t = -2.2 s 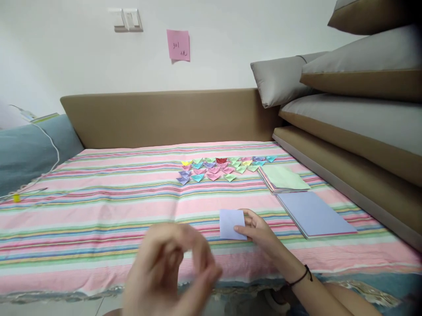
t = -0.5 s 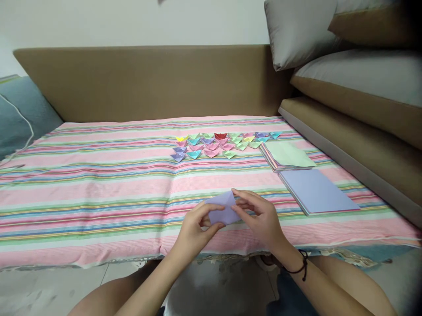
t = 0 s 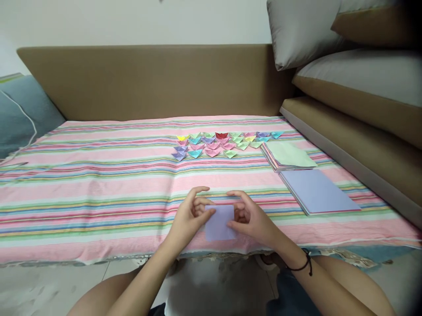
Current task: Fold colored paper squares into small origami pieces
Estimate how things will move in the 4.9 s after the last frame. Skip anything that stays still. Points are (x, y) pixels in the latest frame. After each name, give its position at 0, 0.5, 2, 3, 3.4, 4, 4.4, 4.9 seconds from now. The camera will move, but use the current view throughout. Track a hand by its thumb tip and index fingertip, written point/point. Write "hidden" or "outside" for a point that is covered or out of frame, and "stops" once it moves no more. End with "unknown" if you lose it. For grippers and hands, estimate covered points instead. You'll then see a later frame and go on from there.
small folded lavender paper: (220, 223) (223, 220) (225, 224) (228, 226) (229, 226) (230, 223) (228, 221) (228, 225)
left hand: (216, 210)/(211, 191) (214, 221)/(218, 216) (208, 222)/(208, 224) (243, 259)/(231, 219) (245, 262)/(231, 219) (246, 264)/(234, 219) (244, 263)/(237, 221) (237, 264)/(230, 221)
right hand: (228, 223)/(226, 195) (231, 222)/(225, 211) (232, 215)/(238, 223) (234, 214)/(239, 217) (234, 214)/(239, 214) (241, 217)/(242, 211) (239, 214)/(229, 209) (236, 213)/(225, 211)

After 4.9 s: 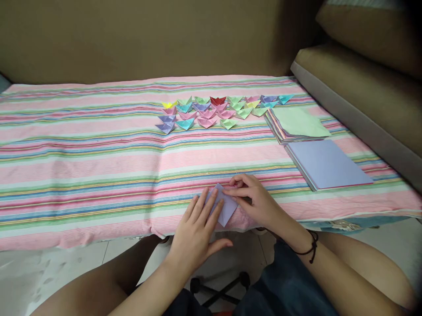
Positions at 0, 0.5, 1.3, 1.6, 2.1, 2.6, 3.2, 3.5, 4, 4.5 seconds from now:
small folded lavender paper: (224, 206) (221, 205) (221, 206) (222, 202) (221, 196) (218, 194) (222, 190) (217, 181) (220, 182) (218, 203)
left hand: (233, 245)/(225, 202) (208, 236)/(205, 203) (209, 204)/(213, 188) (217, 205)/(209, 183) (221, 200)/(202, 179) (221, 196)/(202, 175) (207, 190)/(192, 170) (202, 184)/(197, 175) (222, 202)/(228, 188) (215, 213)/(216, 201)
right hand: (232, 193)/(220, 191) (232, 195)/(221, 193) (226, 203)/(221, 175) (226, 204)/(224, 174) (226, 199)/(229, 171) (230, 194)/(234, 166) (242, 185)/(240, 162) (246, 178)/(248, 162) (234, 181)/(230, 175) (230, 197)/(228, 197)

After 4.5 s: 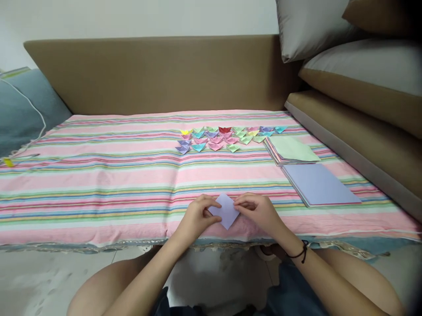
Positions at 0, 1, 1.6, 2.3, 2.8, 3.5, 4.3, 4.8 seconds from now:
left hand: (222, 219)/(223, 209) (218, 221)/(223, 217) (219, 213)/(218, 214) (241, 243)/(232, 211) unknown
right hand: (235, 206)/(233, 206) (237, 220)/(232, 215) (234, 209)/(235, 214) (233, 206)/(239, 213) (234, 205)/(238, 207) (240, 197)/(241, 195) (237, 209)/(235, 199) (242, 205)/(231, 202)

